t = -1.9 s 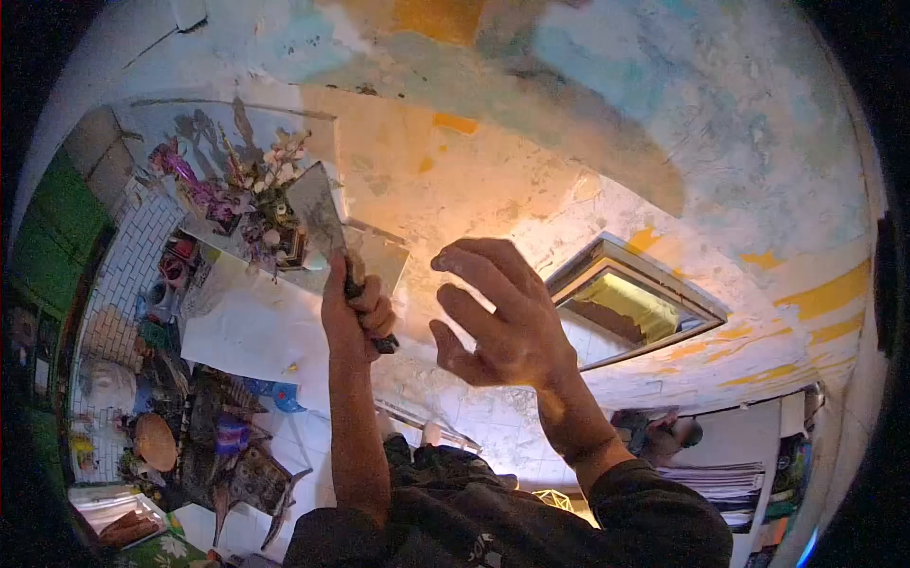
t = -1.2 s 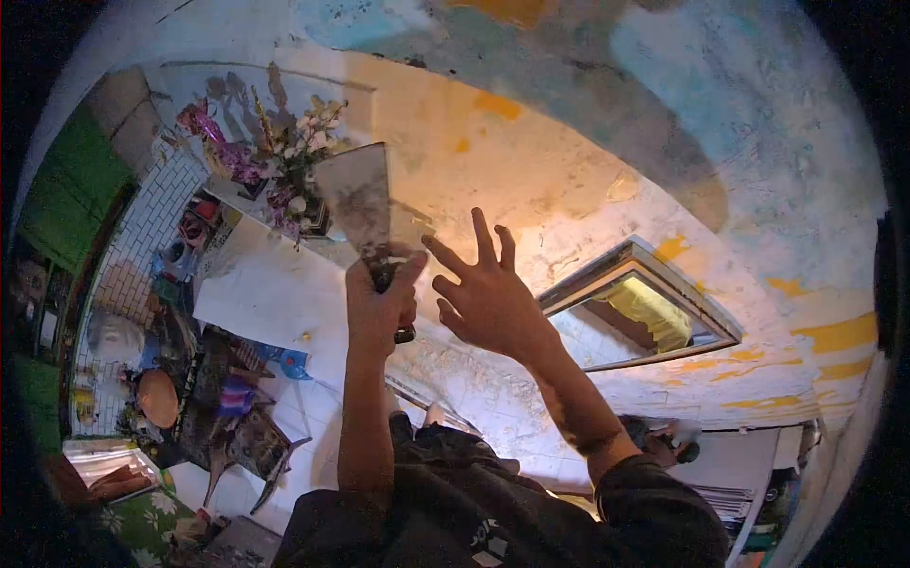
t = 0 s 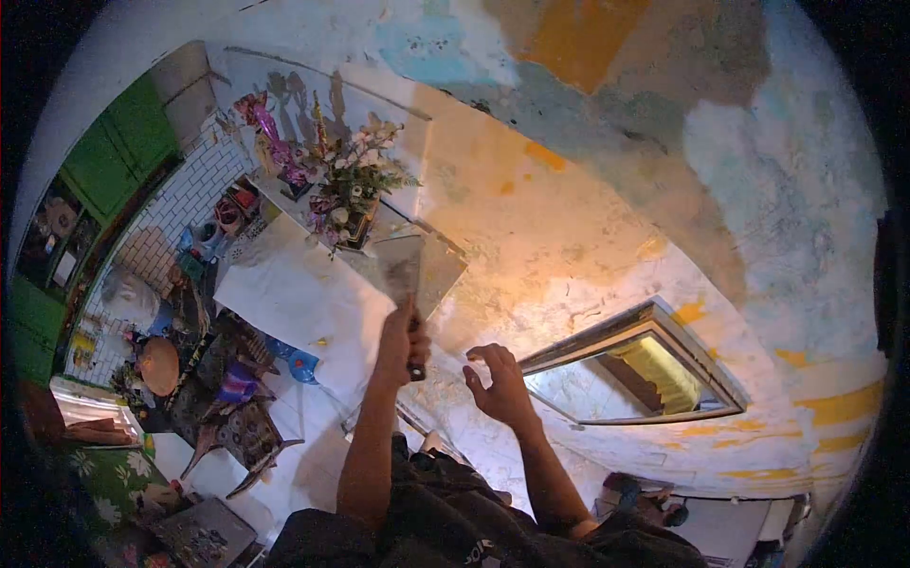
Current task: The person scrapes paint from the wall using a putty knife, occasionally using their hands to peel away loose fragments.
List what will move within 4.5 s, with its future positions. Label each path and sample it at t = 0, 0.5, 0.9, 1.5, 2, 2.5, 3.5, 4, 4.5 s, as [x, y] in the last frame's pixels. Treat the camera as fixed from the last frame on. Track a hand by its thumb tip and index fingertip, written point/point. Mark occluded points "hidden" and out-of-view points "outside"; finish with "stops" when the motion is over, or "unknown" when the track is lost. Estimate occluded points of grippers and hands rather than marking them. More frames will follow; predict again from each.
metal putty knife with black handle: [408, 300] [549, 218] [539, 199] [523, 174] [493, 140] [485, 167] [476, 163] [470, 125] [481, 163]
left hand: [409, 296]/[411, 325] [535, 201]/[549, 256] [529, 180]/[548, 225] [513, 151]/[529, 196] [488, 125]/[502, 160] [479, 146]/[475, 193] [477, 144]/[468, 191] [464, 109]/[466, 159] [467, 137]/[467, 185]
right hand: [467, 375]/[470, 361] [544, 338]/[583, 298] [549, 305]/[563, 274] [518, 273]/[540, 244] [463, 243]/[501, 209] [416, 265]/[452, 238] [411, 248]/[440, 239] [400, 218]/[440, 209] [407, 250]/[446, 238]

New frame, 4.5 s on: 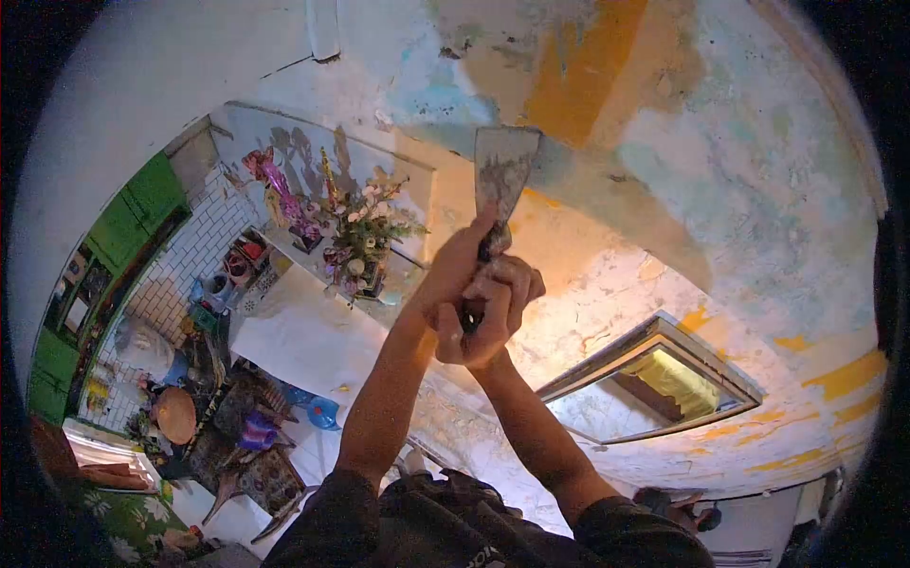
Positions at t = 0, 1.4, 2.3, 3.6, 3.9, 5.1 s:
metal putty knife with black handle: [495, 220] [482, 167] [485, 176] [482, 148] [479, 161] [541, 242]
left hand: [480, 196]/[483, 238] [469, 140]/[482, 187] [476, 154]/[484, 204] [471, 128]/[483, 174] [469, 142]/[481, 189] [531, 218]/[531, 274]
right hand: [443, 300]/[473, 287] [438, 253]/[468, 244] [448, 264]/[477, 257] [452, 237]/[476, 229] [444, 248]/[469, 241] [498, 343]/[516, 331]

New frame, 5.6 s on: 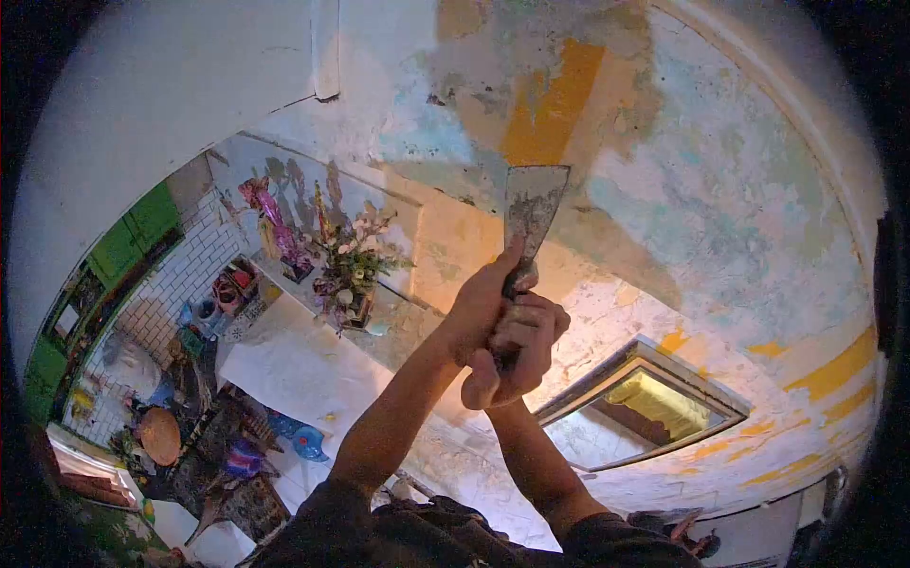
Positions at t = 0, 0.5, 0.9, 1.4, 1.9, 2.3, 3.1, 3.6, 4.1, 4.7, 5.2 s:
metal putty knife with black handle: [522, 260] [527, 265] [533, 268] [525, 238] [521, 254] [523, 250] [511, 229] [509, 232] [509, 238] [507, 238] [500, 213]
left hand: [514, 239]/[514, 285] [516, 244]/[519, 292] [523, 245]/[526, 292] [511, 214]/[516, 263] [513, 227]/[516, 272] [509, 226]/[513, 262] [502, 210]/[508, 254] [500, 211]/[508, 252] [498, 214]/[507, 254] [492, 215]/[504, 259] [486, 195]/[494, 237]
right hand: [484, 347]/[504, 339] [489, 349]/[509, 344] [500, 351]/[518, 342] [501, 326]/[517, 317] [494, 333]/[511, 324] [493, 333]/[511, 322] [491, 315]/[510, 303] [490, 322]/[507, 309] [491, 322]/[506, 313] [487, 325]/[503, 313] [484, 294]/[501, 287]

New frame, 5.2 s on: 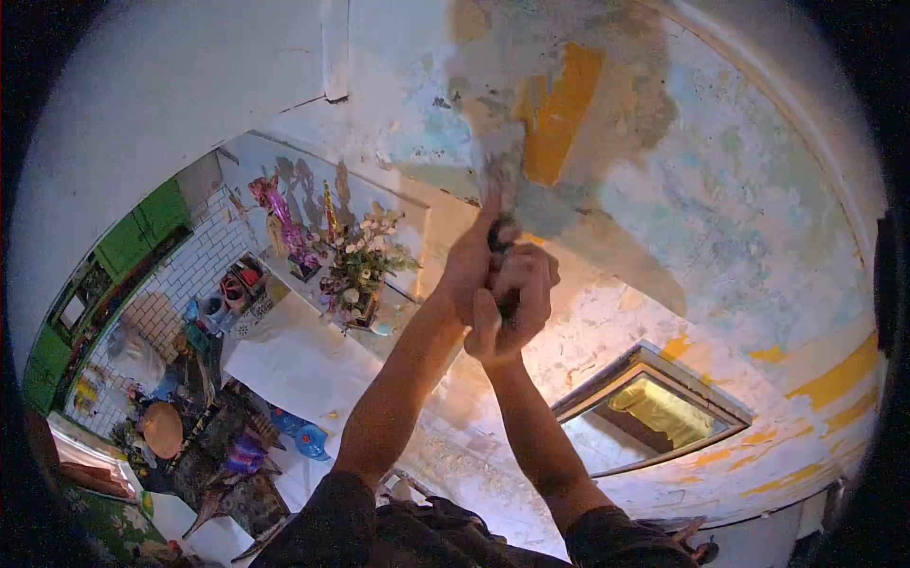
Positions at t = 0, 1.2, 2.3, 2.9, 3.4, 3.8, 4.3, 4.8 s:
metal putty knife with black handle: [502, 213] [505, 224] [514, 213] [539, 215] [544, 222] [565, 216] [609, 280] [585, 298]
left hand: [489, 196]/[497, 237] [496, 200]/[506, 248] [505, 190]/[519, 235] [524, 193]/[541, 238] [532, 200]/[545, 251] [554, 203]/[576, 246] [602, 260]/[620, 301] [578, 279]/[589, 319]
right hand: [484, 291]/[502, 285] [488, 308]/[503, 302] [500, 299]/[518, 293] [530, 309]/[543, 293] [531, 331]/[542, 308] [594, 323]/[588, 309] [639, 363]/[633, 357] [598, 387]/[598, 369]

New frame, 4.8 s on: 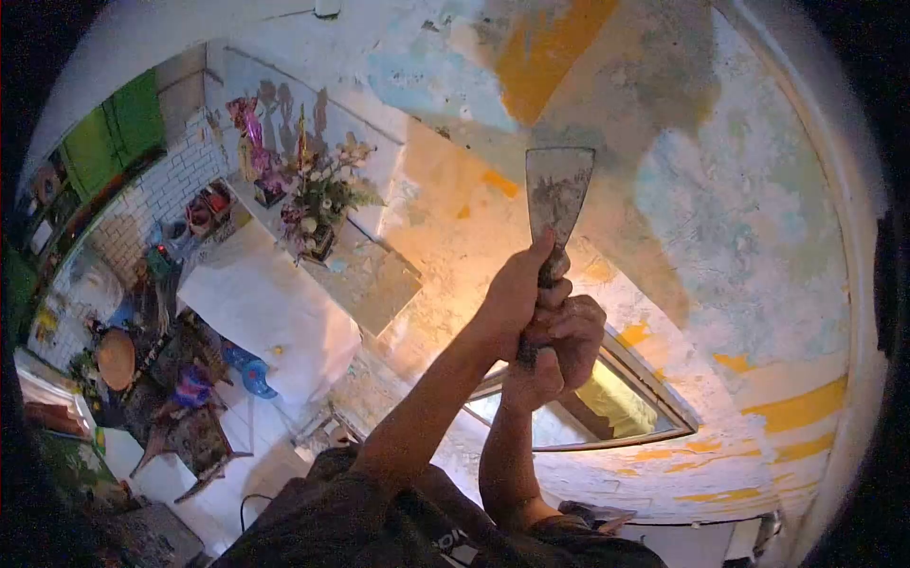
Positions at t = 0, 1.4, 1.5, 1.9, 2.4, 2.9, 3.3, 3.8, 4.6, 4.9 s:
metal putty knife with black handle: [549, 247] [534, 218] [533, 224] [547, 239] [534, 229] [521, 228] [523, 230] [530, 233] [525, 229] [526, 226]
left hand: [545, 227]/[549, 274] [532, 194]/[535, 241] [531, 201]/[534, 248] [544, 212]/[542, 266] [527, 206]/[526, 261] [522, 207]/[511, 258] stops
right hand: [548, 348]/[552, 330] [553, 407]/[583, 365] [545, 414]/[577, 371] [554, 387]/[570, 346] [556, 360]/[556, 338] [512, 331]/[511, 317] [490, 324]/[503, 310] [528, 354]/[526, 339] [486, 353]/[516, 319] [496, 349]/[512, 317]

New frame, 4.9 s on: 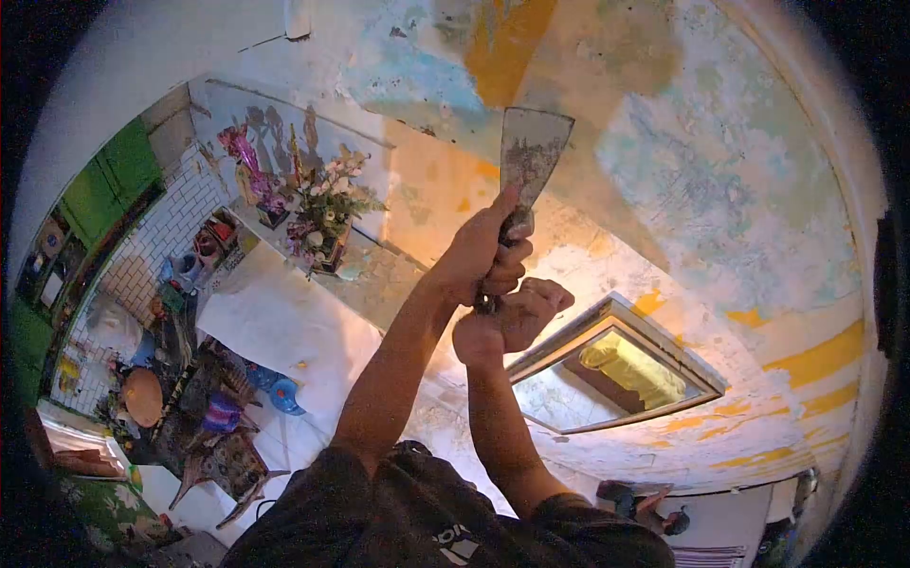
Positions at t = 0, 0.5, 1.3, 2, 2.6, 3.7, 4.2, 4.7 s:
metal putty knife with black handle: [515, 207] [520, 216] [518, 193] [529, 233] [561, 240] [653, 131] [644, 129] [640, 127]
left hand: [510, 184]/[511, 238] [513, 192]/[512, 248] [510, 166]/[513, 223] [522, 221]/[536, 271] [561, 221]/[570, 228] [609, 119]/[625, 142] [608, 121]/[623, 155] [606, 118]/[623, 152]
right hand: [501, 328]/[516, 297] [512, 333]/[520, 308] [510, 328]/[522, 283] [522, 331]/[530, 323] [575, 315]/[574, 321] [713, 182]/[719, 189] [717, 182]/[717, 203] [703, 184]/[709, 204]

